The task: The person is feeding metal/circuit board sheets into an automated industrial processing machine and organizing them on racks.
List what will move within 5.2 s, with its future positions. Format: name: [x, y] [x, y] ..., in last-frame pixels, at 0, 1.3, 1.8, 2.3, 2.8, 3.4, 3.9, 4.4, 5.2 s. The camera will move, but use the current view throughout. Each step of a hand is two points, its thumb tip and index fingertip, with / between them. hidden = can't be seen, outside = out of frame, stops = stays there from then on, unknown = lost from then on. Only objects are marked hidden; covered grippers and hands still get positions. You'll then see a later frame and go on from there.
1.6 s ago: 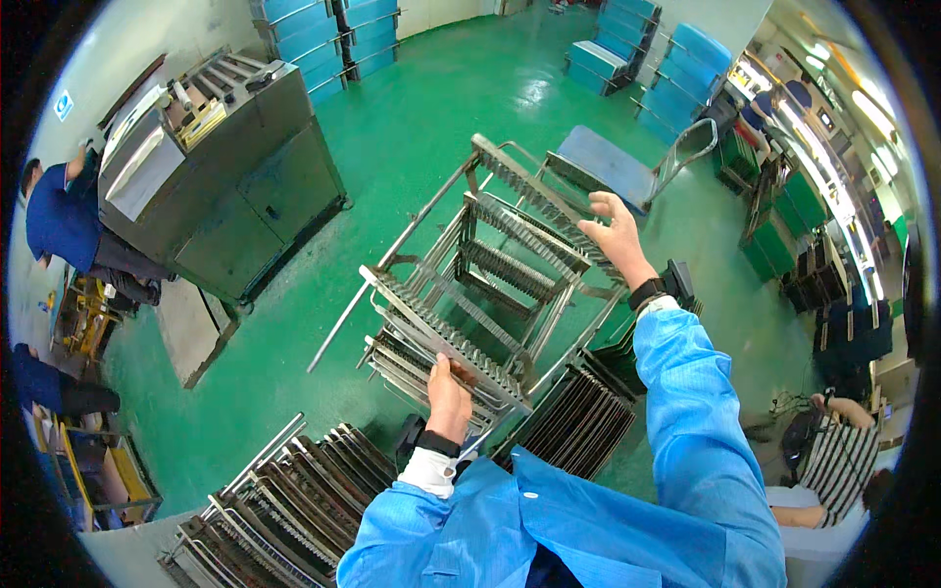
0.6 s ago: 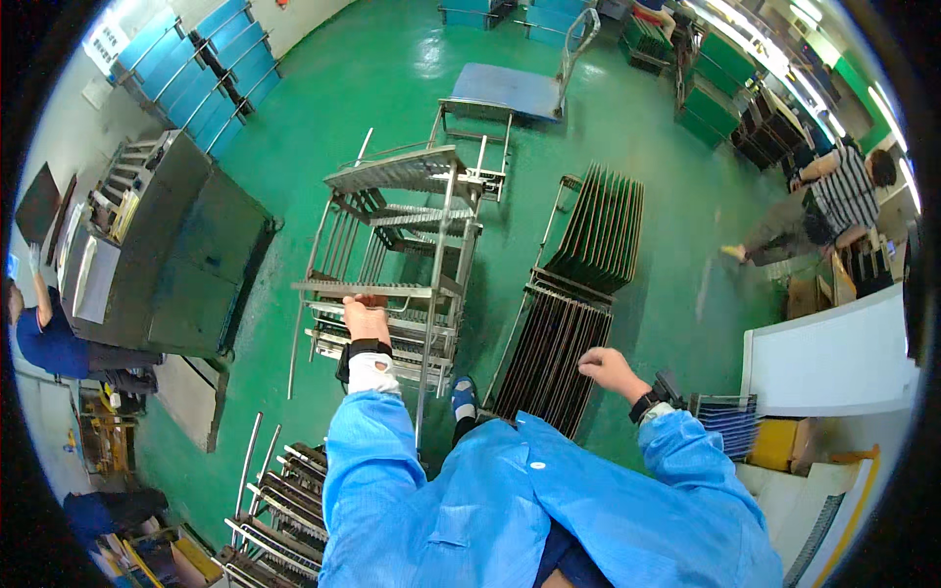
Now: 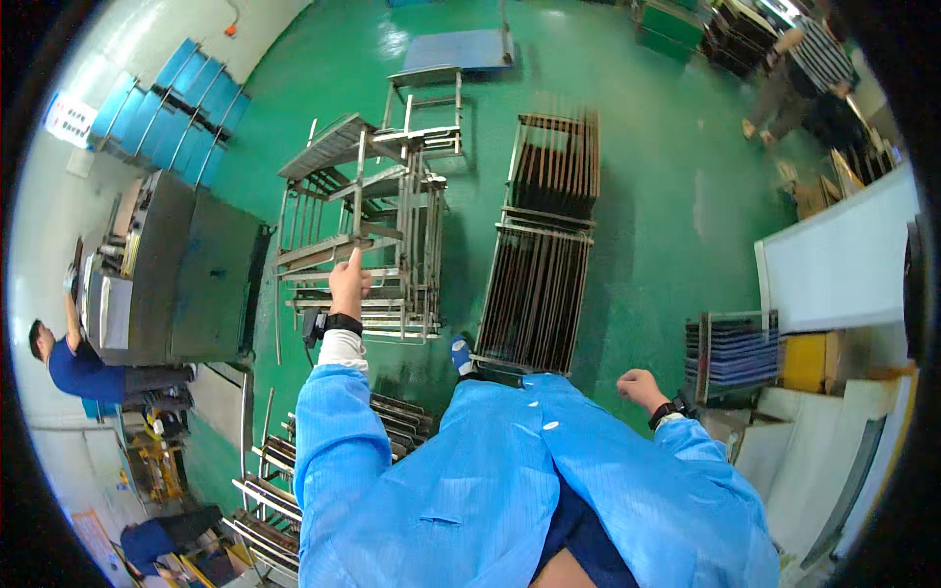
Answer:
empty slotted metal rack: [341, 203] [361, 202] [368, 192] stops
left hand: [356, 251]/[361, 266] [370, 280]/[356, 275] [548, 364]/[544, 370] [612, 344]/[608, 350] [626, 292]/[622, 299] [612, 285]/[611, 292] [655, 230]/[655, 236] [609, 222]/[614, 226] [613, 194]/[619, 197]
right hand: [620, 386]/[622, 388] [632, 454]/[632, 458] [718, 420]/[716, 422] [691, 442]/[689, 446] [710, 378]/[708, 382] [726, 290]/[724, 291] [740, 251]/[741, 256] [709, 189]/[708, 193] [643, 103]/[645, 106]

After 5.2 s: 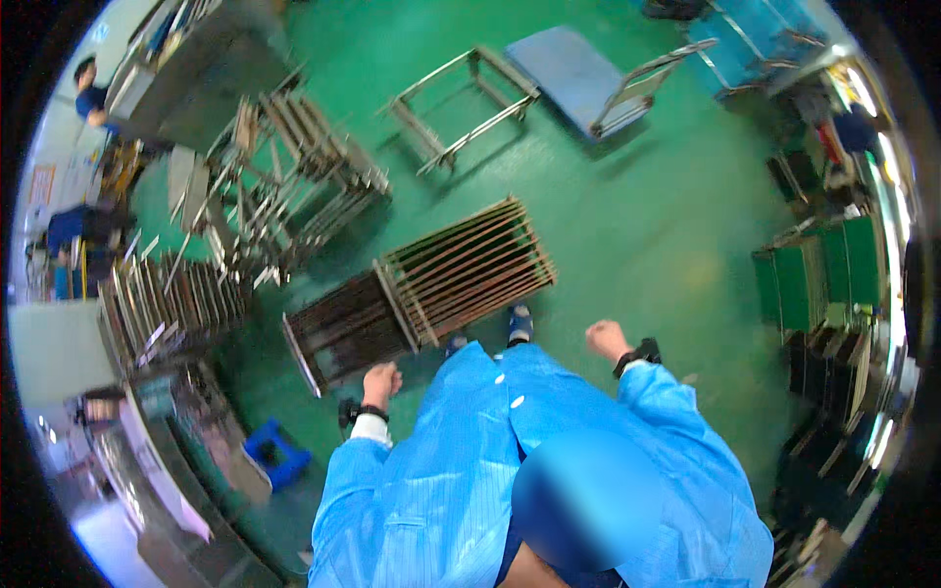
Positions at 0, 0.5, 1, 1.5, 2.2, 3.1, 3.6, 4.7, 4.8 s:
metal rack of green boards: [468, 272] [468, 272] [468, 272] [468, 272] [479, 287] [477, 285] [487, 284] [506, 299] [511, 300]
left hand: [394, 364]/[398, 371] [406, 376]/[411, 379] [371, 338]/[376, 342] [388, 322]/[394, 325] [407, 326]/[411, 326] [413, 321]/[404, 318] [421, 312]/[409, 307] [423, 301]/[422, 303] [428, 299]/[427, 304]
right hand: [589, 335]/[591, 338] [567, 300]/[566, 301] [575, 271]/[575, 272] [595, 241]/[594, 243] [581, 268]/[578, 258] [584, 254]/[587, 251] [590, 251]/[593, 249] stops

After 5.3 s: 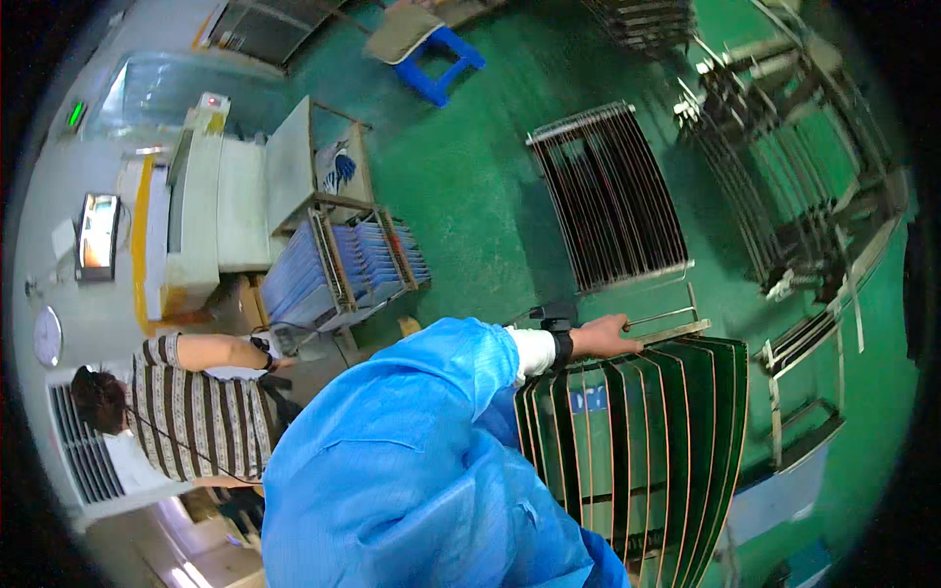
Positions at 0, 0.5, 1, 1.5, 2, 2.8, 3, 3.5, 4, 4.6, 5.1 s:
metal rack of green boards: [635, 448] [613, 377] [548, 277] [457, 171] [406, 127] [327, 124] [318, 130] [307, 148] [290, 157] [289, 152] [283, 164]
left hand: [639, 348]/[625, 327] [521, 249]/[516, 234] [411, 235]/[419, 235] [351, 185]/[362, 191] [328, 170]/[334, 181] [282, 191]/[290, 193] [276, 196]/[287, 199] [290, 215]/[293, 217] [283, 205]/[285, 204] [295, 217]/[302, 214] [306, 227]/[308, 228]
right hand: [656, 481]/[651, 480] [663, 435]/[661, 436] [657, 341]/[656, 346] [583, 201]/[587, 213] [526, 74]/[532, 84] [348, 53]/[352, 60] [320, 56]/[326, 62] [311, 87]/[318, 89] [302, 114]/[304, 118] [306, 112]/[309, 116] [275, 99]/[281, 99]

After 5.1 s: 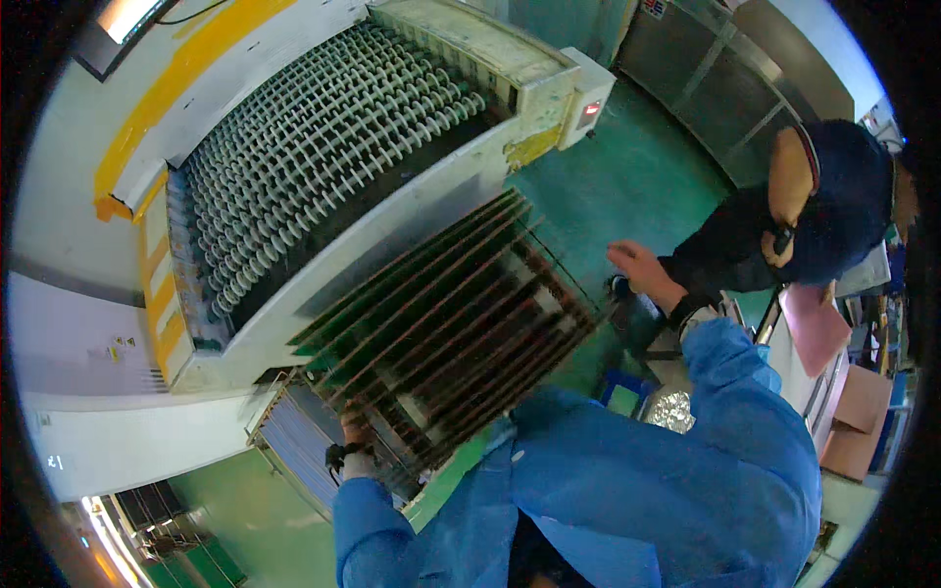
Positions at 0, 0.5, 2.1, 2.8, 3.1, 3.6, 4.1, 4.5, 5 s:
metal rack of green boards: [448, 335] [452, 312] stops
left hand: [360, 409]/[360, 398] [408, 457]/[412, 451] [431, 481]/[428, 473] [401, 459]/[410, 462] [397, 454]/[404, 458] [411, 444]/[419, 449] [430, 438]/[434, 448] [436, 454]/[443, 460] [473, 474]/[478, 478]
right hand: [612, 254]/[610, 251] [548, 415]/[542, 391] [507, 416]/[506, 405] [512, 403]/[514, 397] [515, 397]/[515, 391] [512, 397]/[511, 387] [523, 387]/[520, 373] [518, 396]/[516, 383] [510, 417]/[504, 398]

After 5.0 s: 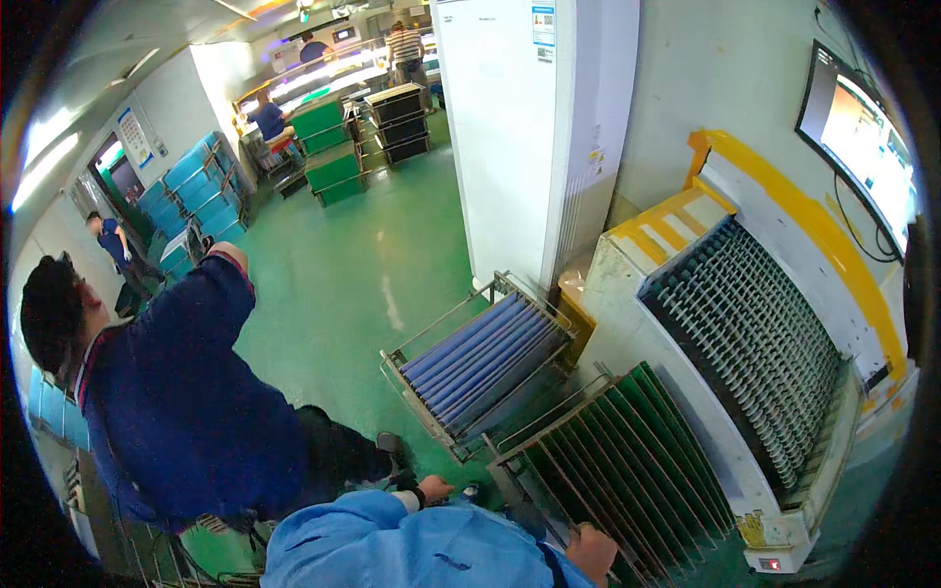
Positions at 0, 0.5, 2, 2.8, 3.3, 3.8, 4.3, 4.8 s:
green circuit board sheet: hidden hidden [663, 488] [752, 398] [774, 365] [773, 357] [776, 342] [781, 336]
left hand: [455, 489]/[447, 491] [449, 492]/[446, 497] [425, 513]/[421, 519] [417, 499]/[416, 504] [420, 498]/[420, 502] [434, 493]/[434, 496] [429, 504]/[428, 507] [427, 514]/[428, 517]
right hand: [568, 538]/[581, 532] [579, 533]/[593, 524] [757, 573]/[759, 556] [769, 463]/[772, 457] [765, 416]/[758, 417] [754, 390]/[758, 381] [751, 371]/[761, 358] [756, 360]/[764, 352]

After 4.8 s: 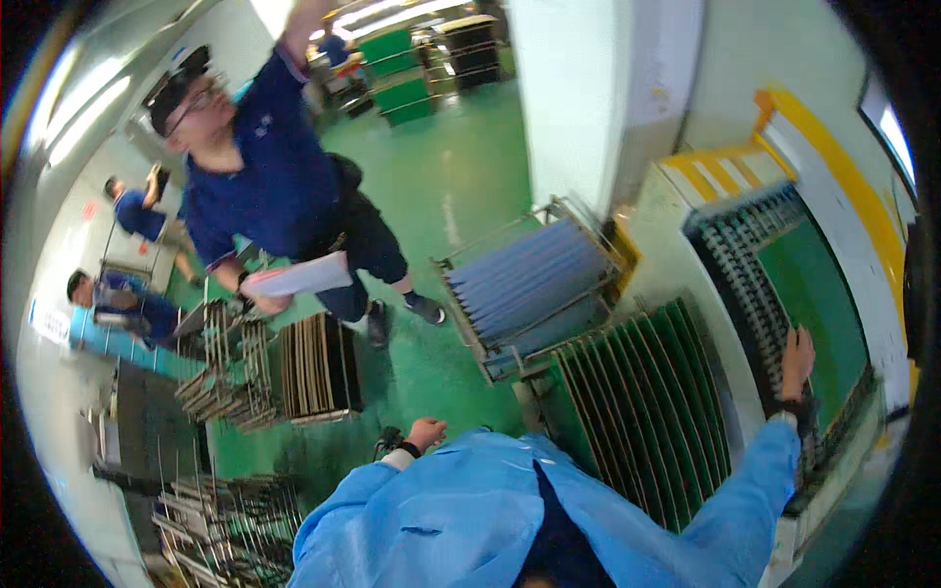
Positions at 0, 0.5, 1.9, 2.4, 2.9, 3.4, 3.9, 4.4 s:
green circuit board sheet: hidden hidden hidden hidden [718, 365] [806, 375] [866, 387] [776, 372]
left hand: [443, 423]/[445, 427] [459, 427]/[455, 436] [481, 387]/[475, 394] [471, 406]/[465, 411] [465, 403]/[460, 410] [477, 387]/[474, 393] [503, 377]/[498, 381] [499, 378]/[496, 386]
right hand: [791, 331]/[800, 325] [713, 398]/[717, 392] [720, 412]/[729, 415] [719, 413]/[727, 415] [727, 413]/[742, 415] [833, 472]/[838, 465] [812, 524]/[822, 513] [746, 456]/[752, 451]

